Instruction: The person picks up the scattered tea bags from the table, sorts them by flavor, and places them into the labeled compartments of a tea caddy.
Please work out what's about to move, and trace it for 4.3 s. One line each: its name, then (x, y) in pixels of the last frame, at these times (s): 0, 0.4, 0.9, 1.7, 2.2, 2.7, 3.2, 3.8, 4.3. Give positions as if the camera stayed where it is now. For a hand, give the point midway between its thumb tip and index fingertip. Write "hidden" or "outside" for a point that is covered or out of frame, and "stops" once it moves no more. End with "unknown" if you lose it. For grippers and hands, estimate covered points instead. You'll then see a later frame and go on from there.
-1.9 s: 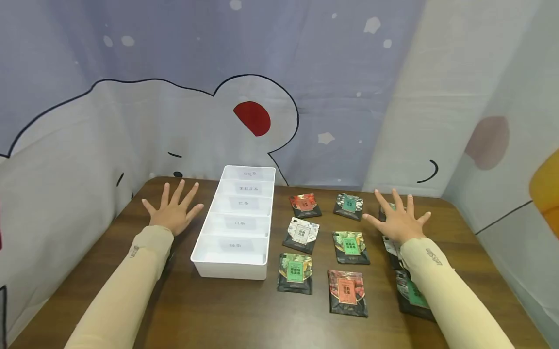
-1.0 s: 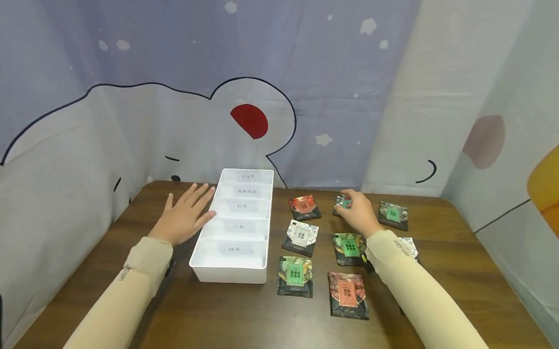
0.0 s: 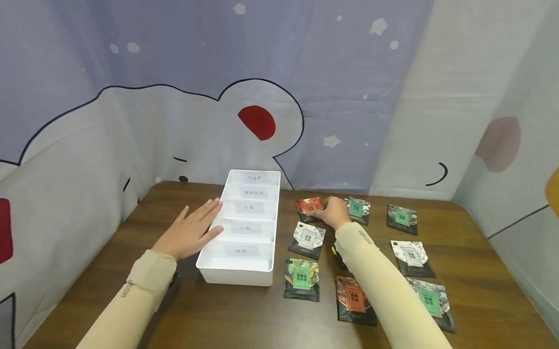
red tea bag packet: (310, 209) (311, 208) (314, 207) (314, 206) (318, 200) (311, 191) (290, 191) (266, 193) (260, 204)
right hand: (314, 210) (313, 210) (318, 205) (321, 200) (326, 197) (320, 193) (301, 190) (278, 191) (272, 199)

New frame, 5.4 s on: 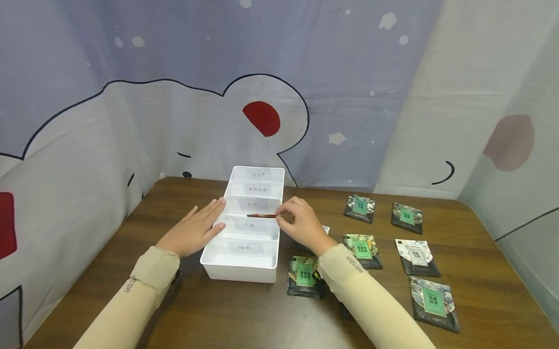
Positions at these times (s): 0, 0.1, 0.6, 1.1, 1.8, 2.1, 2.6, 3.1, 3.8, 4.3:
white tea bag packet: (326, 231) (326, 231) (326, 231) (326, 231) (326, 231) (326, 231) (307, 236) (305, 235) (306, 224) (308, 220)
right hand: (275, 216) (275, 217) (281, 214) (297, 212) (319, 219) (321, 225) (323, 230) (323, 225) (318, 217) (319, 211)

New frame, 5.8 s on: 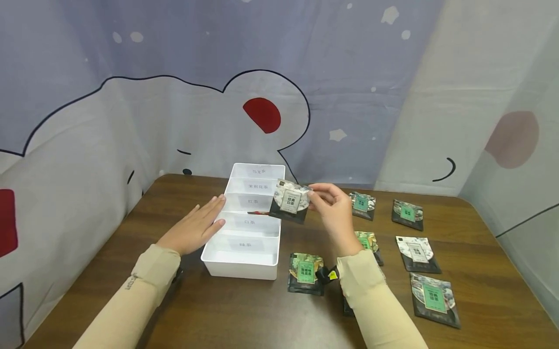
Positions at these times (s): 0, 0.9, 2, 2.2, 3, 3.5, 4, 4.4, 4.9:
white tea bag packet: (290, 202) (262, 215) (260, 234) stops
right hand: (306, 190) (278, 206) (272, 233) (272, 234) (277, 233) (287, 237) (298, 252) (305, 262) (308, 267)

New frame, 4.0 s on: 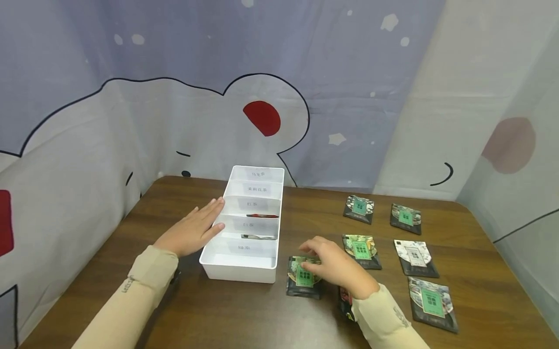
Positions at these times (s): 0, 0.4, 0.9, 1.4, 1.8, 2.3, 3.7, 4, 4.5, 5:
green and yellow tea bag packet: (304, 276) (304, 276) (304, 277) (305, 277) (306, 272) (306, 258) (304, 204) (304, 192) (300, 179) (294, 174)
right hand: (297, 255) (303, 265) (306, 270) (308, 271) (308, 260) (310, 244) (312, 195) (311, 184) (307, 171) (302, 168)

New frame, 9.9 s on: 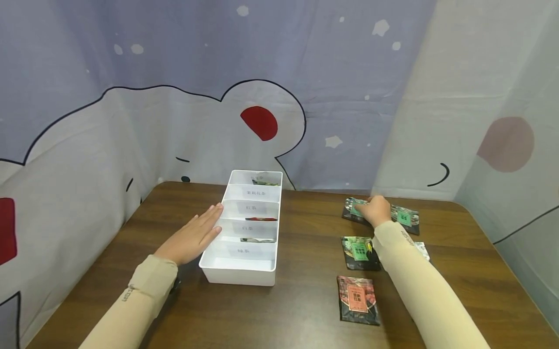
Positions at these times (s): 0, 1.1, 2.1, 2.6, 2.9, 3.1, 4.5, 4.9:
dark teal floral tea bag packet: (356, 209) (354, 208) (351, 201) (345, 204) (342, 204) (338, 200) (290, 183) (280, 180)
right hand: (357, 203) (358, 211) (356, 205) (353, 202) (349, 201) (346, 199) (300, 183) (290, 180)

